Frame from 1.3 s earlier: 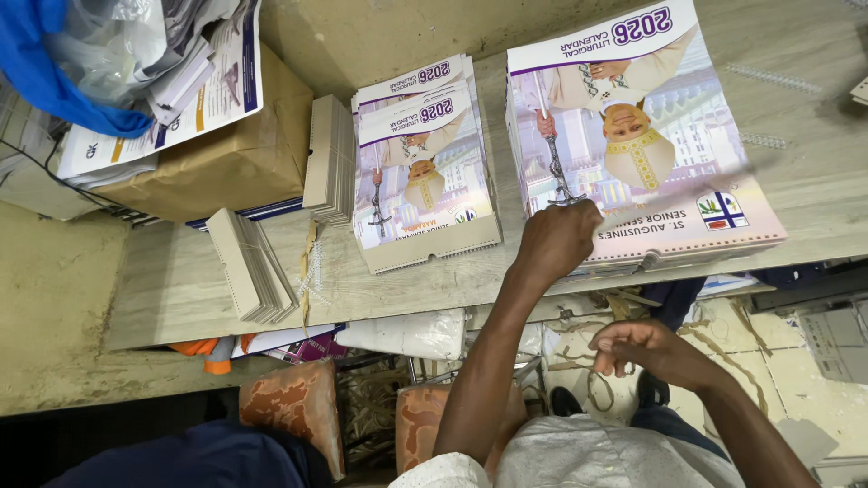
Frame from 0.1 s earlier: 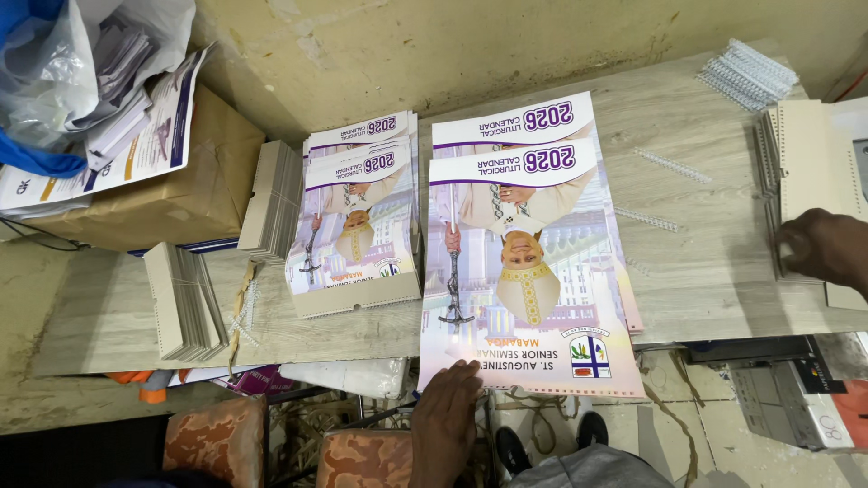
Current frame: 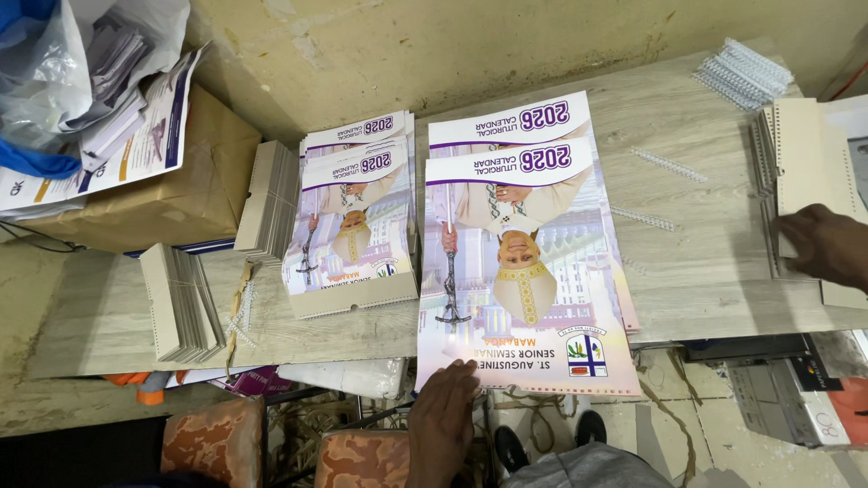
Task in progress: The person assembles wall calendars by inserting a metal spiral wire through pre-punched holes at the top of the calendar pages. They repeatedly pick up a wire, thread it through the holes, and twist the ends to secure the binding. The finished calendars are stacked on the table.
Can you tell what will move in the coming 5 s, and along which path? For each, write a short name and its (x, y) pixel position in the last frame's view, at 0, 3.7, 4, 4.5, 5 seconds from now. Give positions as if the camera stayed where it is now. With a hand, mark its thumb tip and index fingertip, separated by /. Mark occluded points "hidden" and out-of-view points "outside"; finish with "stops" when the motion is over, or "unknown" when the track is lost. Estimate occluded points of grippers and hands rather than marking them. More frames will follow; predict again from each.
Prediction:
2026 liturgical calendar: (521, 271) (527, 253) (512, 260) (522, 257) (524, 258)
punched cardboard strip: (808, 174) (554, 360) (533, 368) stops
left hand: (469, 398)/(478, 390) (419, 385)/(435, 381) (424, 380)/(438, 378) (425, 383)/(435, 382) (422, 379)/(431, 379)
right hand: (774, 270)/(764, 221) (674, 396)/(639, 354) (664, 266)/(660, 261) (651, 182)/(648, 187) (627, 234)/(623, 223)

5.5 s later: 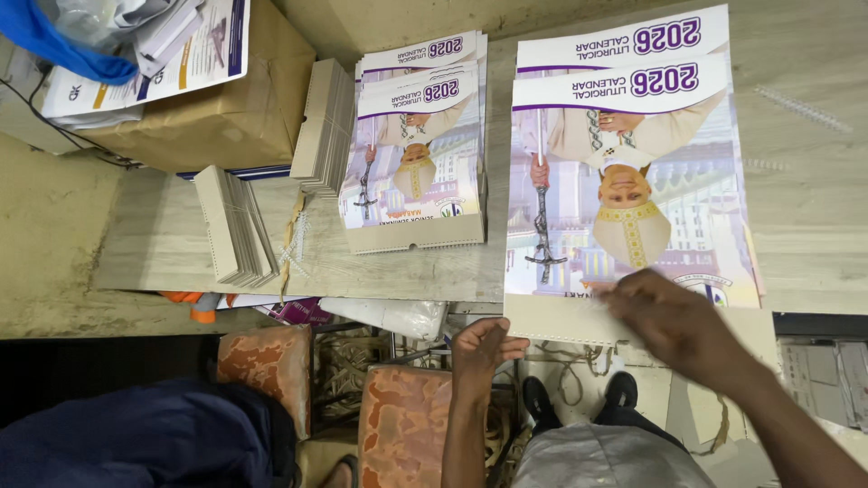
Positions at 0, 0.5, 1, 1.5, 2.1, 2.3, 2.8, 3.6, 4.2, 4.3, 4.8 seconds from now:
2026 liturgical calendar: (627, 197) (612, 206) (612, 201) (618, 200) (619, 198) (628, 193) (621, 195) (629, 193) (635, 197) (634, 201) (631, 204)
punched cardboard strip: (631, 325) (638, 327) (642, 322) (640, 318) (638, 313) (645, 311) (642, 309) (632, 315) (639, 318) stops
white spiral binding wire: (597, 294) (558, 340) (574, 338) (577, 334) (571, 328) (574, 325) (571, 324) (566, 332) (568, 339) stops
white spiral binding wire: (766, 165) (766, 165) (766, 165) (766, 165) (766, 165) (766, 165) (766, 165) (746, 152) (714, 352) (698, 357) (696, 354)
left hand: (507, 330)/(513, 330) (508, 332)/(517, 333) (525, 341)/(523, 332) (527, 336)/(522, 327) (530, 330)/(535, 336) (530, 328)/(537, 326) (535, 326)/(521, 302) (556, 328)/(553, 342) (638, 339)/(648, 351) (640, 339)/(645, 350) (653, 357)/(651, 360)
right hand: (622, 333)/(598, 317) (560, 364)/(532, 346) (530, 379)/(527, 390) (545, 339)/(547, 359) (585, 333)/(587, 352) (604, 344)/(611, 349) (596, 326)/(602, 346) (742, 151)/(733, 135) (700, 366)/(687, 363) (685, 375)/(671, 362) (659, 361)/(689, 342)

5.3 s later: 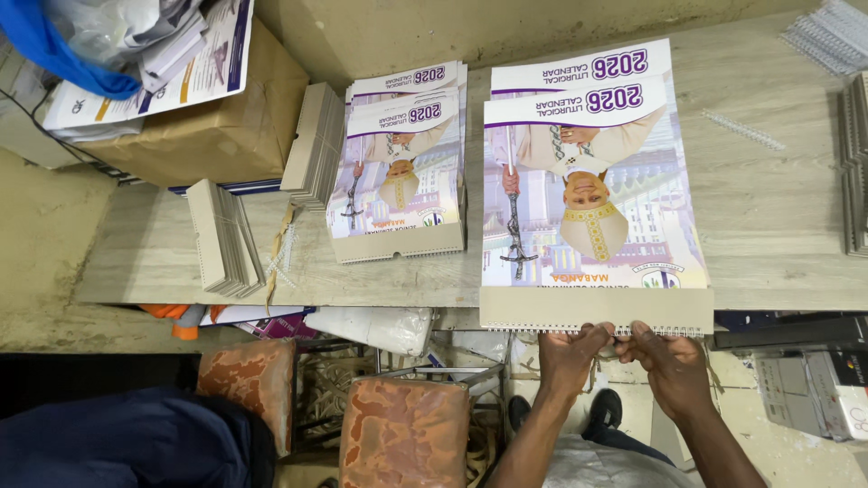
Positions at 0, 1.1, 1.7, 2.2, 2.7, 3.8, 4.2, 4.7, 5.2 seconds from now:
2026 liturgical calendar: (587, 201) (593, 198) (397, 203) (397, 177) (390, 175) stops
2026 liturgical calendar: (580, 70) (580, 70) (580, 70) (580, 70) (597, 161) (585, 156) (589, 156) (589, 138) (588, 217)
punched cardboard strip: (597, 309) (615, 308) (399, 283) (395, 236) (390, 241) stops
white spiral binding wire: (532, 329) (546, 330) (352, 304) (354, 256) hidden hidden hidden hidden hidden
white spiral binding wire: (658, 331) (674, 327) (430, 294) (424, 248) hidden hidden hidden hidden hidden
left hand: (610, 335)/(611, 340) (518, 326)/(514, 329) (327, 298)/(327, 289) (328, 244)/(313, 253) (541, 287)/(546, 269) (525, 275)/(524, 268) (530, 278)/(526, 270) (505, 233)/(507, 230) (528, 343)/(537, 337)
right hand: (637, 335)/(625, 352) (677, 329)/(656, 346) (432, 297)/(419, 325) (424, 247)/(423, 258) (483, 347)/(474, 344) (565, 293)/(548, 283) (554, 279)/(553, 279) (546, 289)/(544, 277) (824, 220)/(854, 167)

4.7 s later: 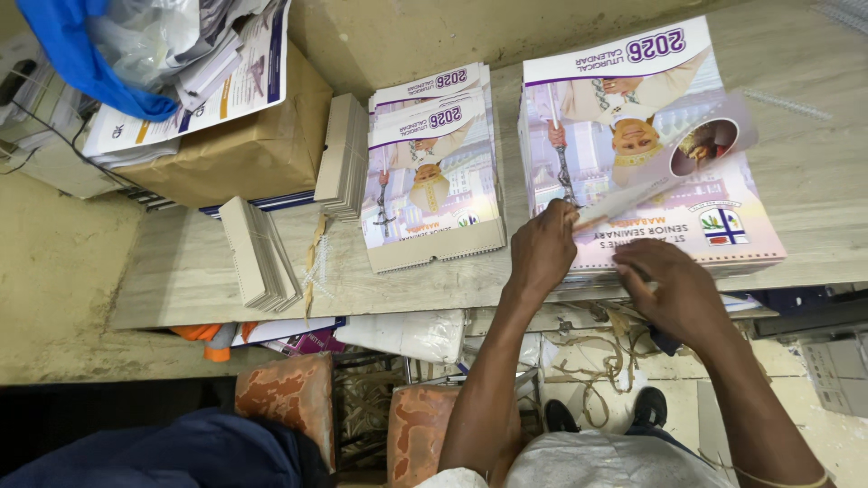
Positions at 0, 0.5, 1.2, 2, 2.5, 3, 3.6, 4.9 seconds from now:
2026 liturgical calendar: (635, 129) (683, 190) (673, 183) (645, 218) (644, 213) (648, 206) (648, 199) (650, 198)
punched cardboard strip: hidden outside outside (721, 309) (686, 331) (683, 325) (674, 330) (670, 318)
white spiral binding wire: (783, 103) (783, 103) (783, 103) (783, 103) (783, 103) (783, 103) (745, 108) (832, 182)
left hand: (569, 226)/(570, 223) (615, 334)/(621, 328) (544, 333)/(527, 337) (548, 346)/(557, 346) (550, 351)/(559, 361) (553, 351)/(557, 349) (544, 351)/(545, 352) (540, 343)/(542, 341)
right hand: (621, 279)/(614, 268) outside outside outside/(847, 345) (820, 369)/(789, 385) (855, 316)/(827, 301) (734, 119)/(743, 114) (850, 189)/(825, 192)

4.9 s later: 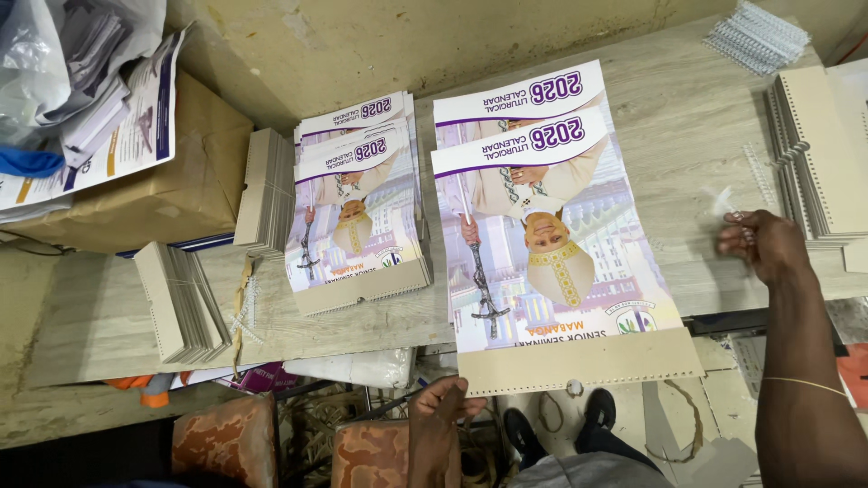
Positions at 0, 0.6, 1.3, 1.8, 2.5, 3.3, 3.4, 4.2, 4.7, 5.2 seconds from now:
punched cardboard strip: (578, 362) (581, 359) (572, 353) (584, 351) (584, 353) (583, 342) (583, 340) (590, 354) stops
white spiral binding wire: (730, 211) (725, 225) (573, 355) (511, 388) (540, 372) (532, 370) (530, 367) (538, 378) (539, 381) (545, 382)
left hand: (460, 388)/(466, 382) (467, 386)/(475, 379) (469, 381)/(479, 370) (475, 379)/(486, 377) (489, 390)/(490, 387) (493, 383)/(493, 393) (492, 381)/(495, 389) (478, 382)/(488, 398) (479, 380)/(488, 399) (483, 385)/(501, 395)
right hand: (744, 220)/(722, 222) (721, 198)/(687, 225) (595, 362)/(564, 362) (495, 404)/(492, 399) (511, 408)/(503, 422) (560, 375)/(559, 397) (551, 372)/(560, 376) (520, 393)/(550, 416) (518, 394)/(517, 397) (513, 395)/(542, 430)

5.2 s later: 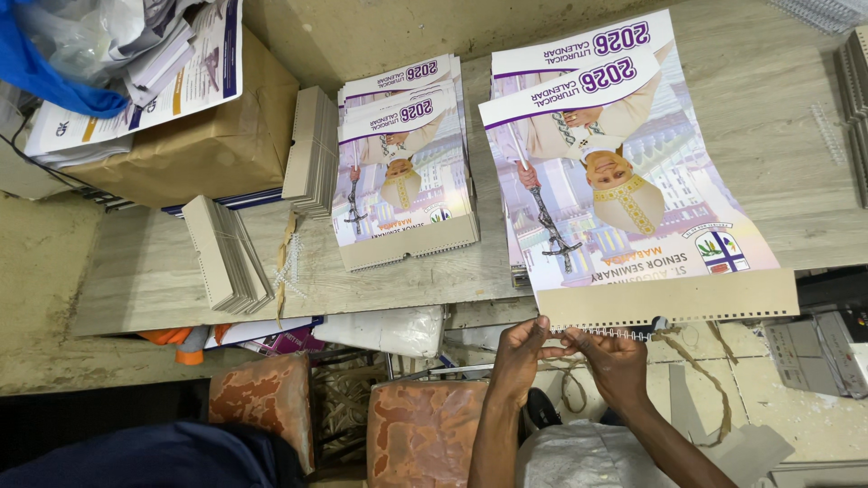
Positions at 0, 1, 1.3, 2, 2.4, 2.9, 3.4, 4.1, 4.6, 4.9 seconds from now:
punched cardboard strip: (666, 301) (664, 288) (662, 280) (667, 287) (671, 273) (661, 273) stops
white spiral binding wire: (604, 333) (602, 321) (599, 316) (606, 329) (670, 327) (661, 325) (642, 339) (640, 341) (595, 324) (591, 326)
left hand: (549, 326)/(564, 339) (567, 329)/(574, 332) (563, 321)/(568, 332) (563, 321)/(565, 336) (564, 320)/(573, 328) (561, 317)/(574, 327) stops
right hand: (573, 343)/(605, 375) (597, 325)/(592, 354) (632, 317)/(633, 313) (621, 338)/(661, 343) (646, 321)/(648, 334) (636, 311)/(633, 318) (639, 322)/(637, 342) (625, 350)/(617, 363) (576, 331)/(569, 330) (575, 326)/(573, 319)

